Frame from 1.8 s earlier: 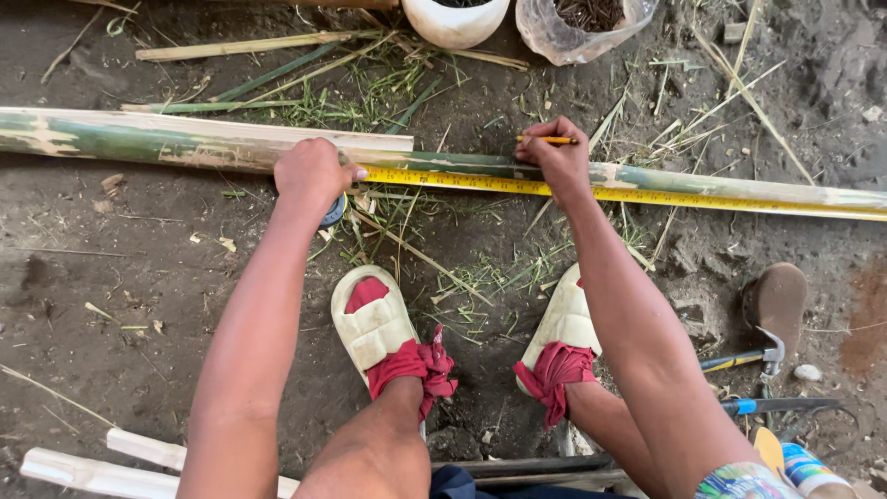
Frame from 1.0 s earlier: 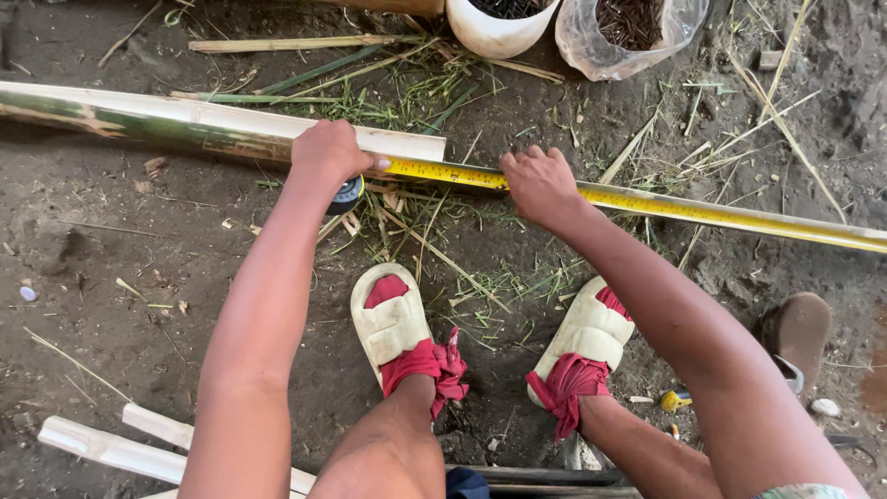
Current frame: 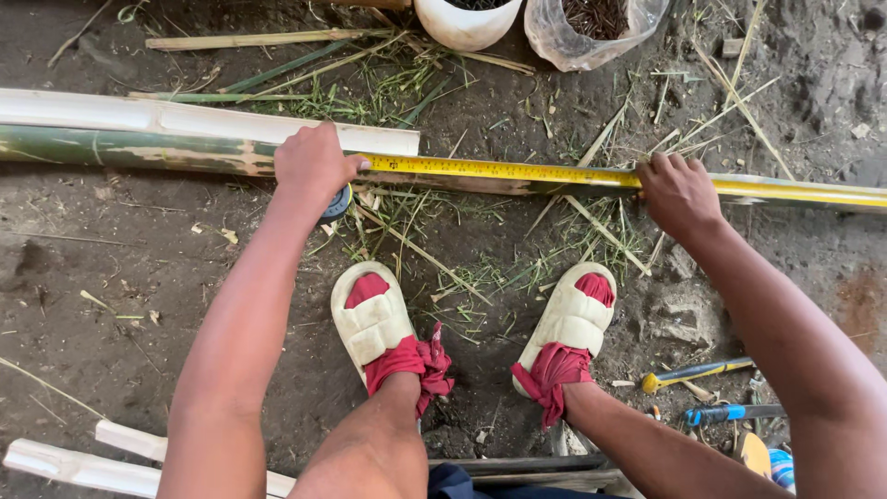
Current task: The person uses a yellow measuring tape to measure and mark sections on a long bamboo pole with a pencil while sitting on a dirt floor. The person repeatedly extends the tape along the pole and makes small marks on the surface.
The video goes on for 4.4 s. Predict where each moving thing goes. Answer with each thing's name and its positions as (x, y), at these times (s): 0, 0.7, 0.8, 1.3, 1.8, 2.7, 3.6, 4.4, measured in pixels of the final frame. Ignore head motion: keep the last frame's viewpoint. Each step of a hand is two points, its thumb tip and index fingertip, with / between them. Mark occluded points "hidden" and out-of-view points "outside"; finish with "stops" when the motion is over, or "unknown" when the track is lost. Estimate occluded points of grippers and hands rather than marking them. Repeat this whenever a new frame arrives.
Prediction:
yellow tape measure with black case: (334, 204) (336, 206) (336, 207) (335, 207) (340, 207) (294, 199) (324, 218) (317, 222)
orange pencil: hidden (528, 151) (529, 151) (530, 148) (533, 148) hidden hidden (507, 170)
long green split bamboo pole: (443, 172) (442, 165) (444, 163) (447, 163) (444, 165) (416, 167) (420, 180) (432, 184)
left hand: (368, 165)/(329, 147) (373, 178)/(335, 168) (375, 177)/(337, 168) (376, 177)/(337, 164) (377, 178)/(340, 165) (342, 173)/(292, 138) (358, 183)/(325, 174) (358, 197)/(330, 190)
right hand: (646, 192)/(642, 168) (508, 160)/(515, 155) (509, 161)/(517, 157) (510, 158)/(516, 156) (511, 153)/(519, 151) (467, 180)/(464, 154) (607, 212)/(610, 176) (490, 178)/(497, 177)

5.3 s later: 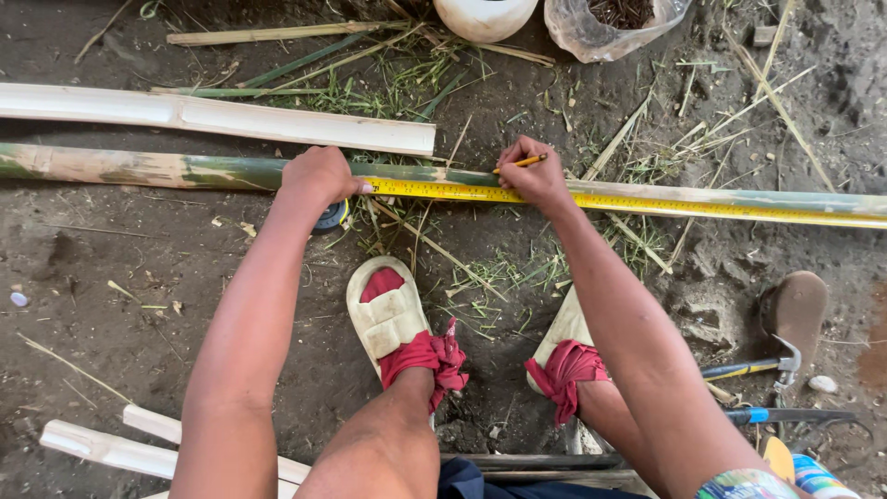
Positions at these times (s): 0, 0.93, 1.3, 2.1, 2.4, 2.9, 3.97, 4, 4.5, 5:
yellow tape measure with black case: (330, 216) (267, 214) (340, 223) (416, 217) (408, 218) (341, 205) (344, 209) (345, 209) (396, 220) (399, 220)
orange pencil: (521, 164) hidden hidden hidden hidden hidden (581, 150) (583, 150) (576, 156) (531, 154)
long green split bamboo pole: (443, 180) (434, 188) (444, 189) (617, 208) (626, 211) (567, 188) (513, 174) (511, 173) (502, 172) (502, 172)
left hand: (371, 192)/(342, 182) (315, 189)/(283, 177) (388, 201)/(352, 199) (464, 193)/(442, 188) (458, 197)/(438, 192) (386, 177)/(369, 173) (382, 173)/(358, 171) (383, 174)/(359, 172) (434, 188)/(402, 183) (433, 190)/(402, 183)
right hand: (505, 169)/(510, 166) (463, 198)/(459, 174) (547, 223)/(548, 177) (651, 221)/(649, 193) (656, 221)/(657, 193) (641, 209)/(649, 171) (557, 149)/(558, 149) (555, 155)/(558, 150) (556, 161)/(560, 154) (515, 164)/(520, 164)

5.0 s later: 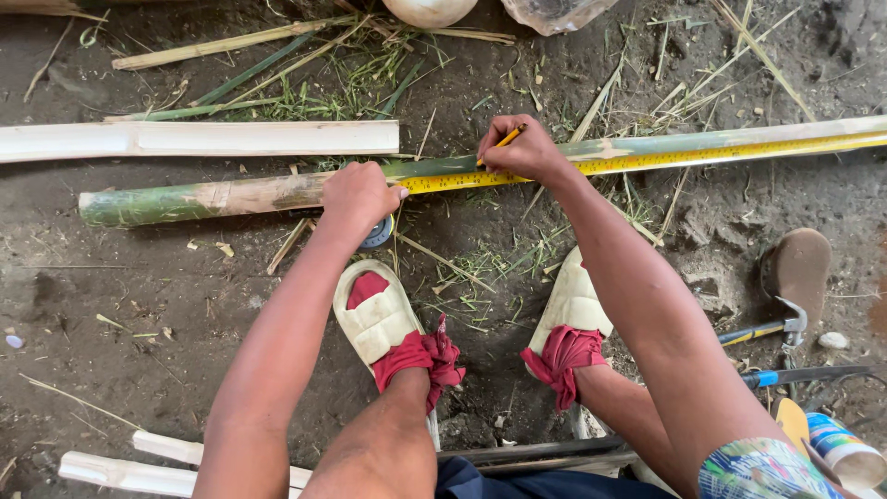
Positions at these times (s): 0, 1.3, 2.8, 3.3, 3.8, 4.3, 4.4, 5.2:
yellow tape measure with black case: (377, 230) (382, 232) (331, 223) (340, 229) (337, 233) (274, 233) (252, 232) (252, 240)
orange pencil: (502, 144) (500, 141) hidden (523, 129) (489, 137) (489, 141) stops
long green split bamboo pole: (471, 168) (471, 168) (546, 155) (554, 157) (568, 152) stops
left hand: (407, 195)/(376, 192) (407, 196)/(380, 196) (353, 187)/(324, 176) (361, 194)/(332, 186) (360, 195)/(330, 193) (310, 196)/(272, 200) (287, 197)/(255, 195) (297, 207)/(268, 211)
right hand: (487, 157)/(492, 156) (484, 152)/(490, 150) (573, 175)/(571, 139) (524, 96)/(511, 123) (470, 148)/(474, 143) (474, 151)/(476, 149) stops

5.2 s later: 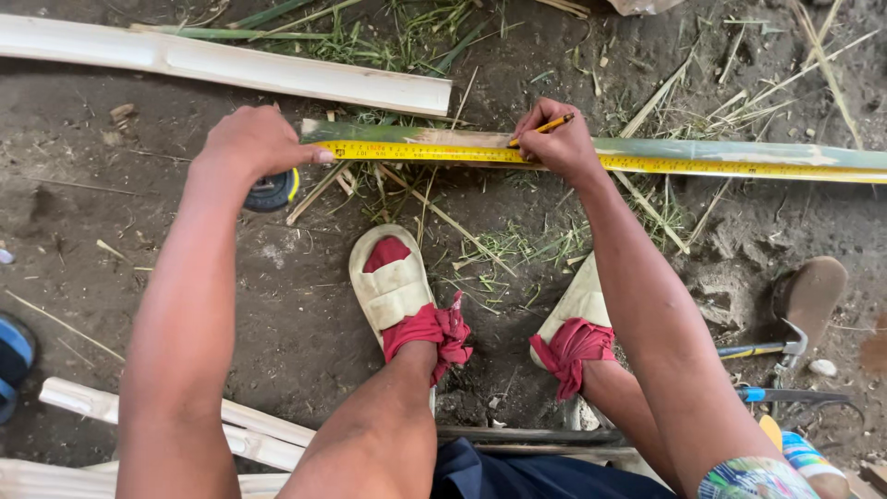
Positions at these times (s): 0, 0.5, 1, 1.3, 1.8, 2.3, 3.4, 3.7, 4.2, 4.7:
yellow tape measure with black case: (270, 189) (306, 195) (310, 194) (307, 194) (302, 198) (343, 205) (396, 210) (370, 214) (386, 215) (420, 223)
orange pencil: (543, 129) (543, 133) (544, 128) (542, 127) (599, 125) (821, 199) (858, 185) (805, 159) (573, 161) (493, 177)
left hand: (325, 160)/(291, 158) (347, 158)/(308, 151) (349, 158)/(309, 148) (348, 160)/(309, 150) (350, 166)/(310, 153) (417, 201)/(393, 211) (466, 202)/(435, 215) (439, 202)/(409, 219) (449, 194)/(427, 216) (461, 183)/(458, 202)
right hand: (525, 139)/(530, 135) (525, 142)/(532, 138) (524, 138)/(532, 135) (524, 135)/(530, 133) (603, 111)/(588, 122) (860, 193)/(834, 192) outside/(873, 179) (835, 134)/(832, 135) (551, 139)/(537, 149) (469, 167)/(463, 177)

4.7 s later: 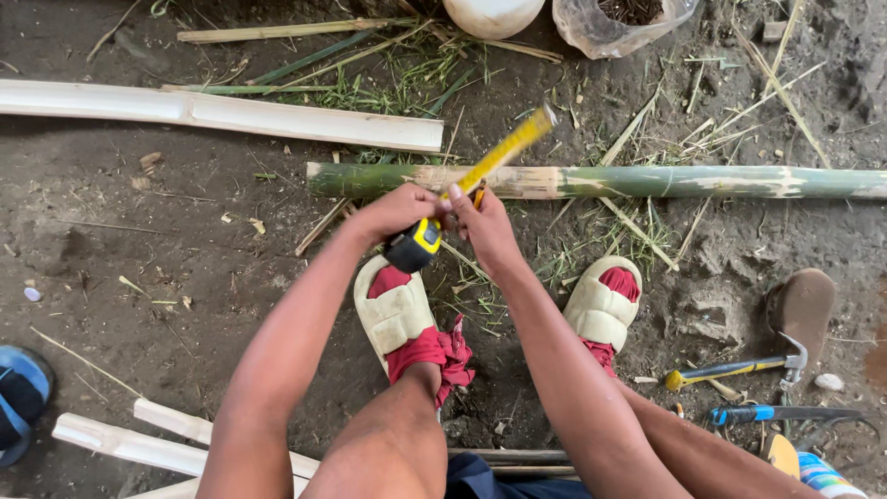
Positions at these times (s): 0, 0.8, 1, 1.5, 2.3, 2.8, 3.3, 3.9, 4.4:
yellow tape measure with black case: (413, 244) (599, 168) (589, 176) (593, 168) (578, 171) (362, 200) (315, 185) (381, 191) (390, 130)
orange pencil: (478, 198) (594, 159) (584, 166) (584, 159) (568, 170) (426, 118) (525, 114) (654, 109) (688, 102)
long green split bamboo pole: (603, 182) (587, 166) (580, 162) (584, 163) (596, 170) stops
split bamboo pole, green with white inside: (224, 112) (224, 112) (224, 112) (224, 112) (224, 112) (186, 86) (219, 61) (329, 105) (366, 105)
left hand: (449, 205)/(448, 223) (423, 170)/(436, 179) (415, 163)/(428, 174) (408, 159)/(420, 175) (422, 156)/(437, 171) (327, 156)/(350, 158) (272, 144)/(299, 142) (424, 164)/(418, 179) (451, 107)/(432, 118)
right hand: (455, 190)/(450, 200) (571, 162)/(589, 156) (566, 168)/(583, 165) (569, 159)/(585, 153) (534, 171)/(565, 167) (414, 126)/(416, 98) (499, 75)/(506, 58) (614, 121)/(621, 113) (649, 89)/(650, 91)

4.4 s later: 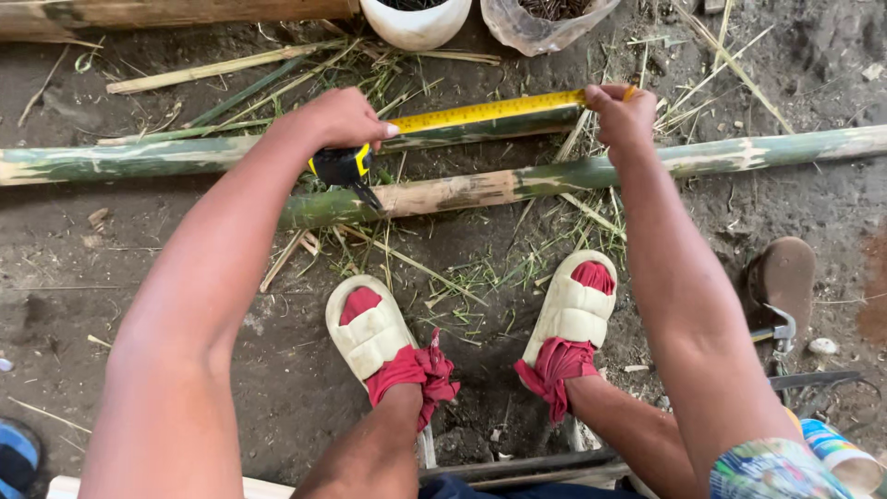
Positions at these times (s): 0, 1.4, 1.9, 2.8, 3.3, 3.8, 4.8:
yellow tape measure with black case: (341, 164) (352, 166) (359, 167) (356, 168) (192, 198) (284, 180) (304, 183)
orange pencil: (629, 94) (433, 128) (429, 126) (436, 108) hidden hidden (449, 127)
split bamboo pole, green with white inside: (298, 147) (261, 140) (261, 140) (257, 148) (249, 146) (317, 133) (356, 136)
left hand: (397, 133)/(381, 146) (367, 125)/(342, 114) (367, 130)/(346, 126) (367, 128)/(344, 119) (229, 157)/(178, 161) (318, 142)/(275, 136) (326, 133)/(292, 137)
right hand: (589, 87)/(591, 89) (420, 129)/(428, 126) (412, 127)/(422, 122) (428, 106)/(427, 106) (350, 160)/(345, 117) (553, 130)/(548, 92) (433, 126)/(438, 126)

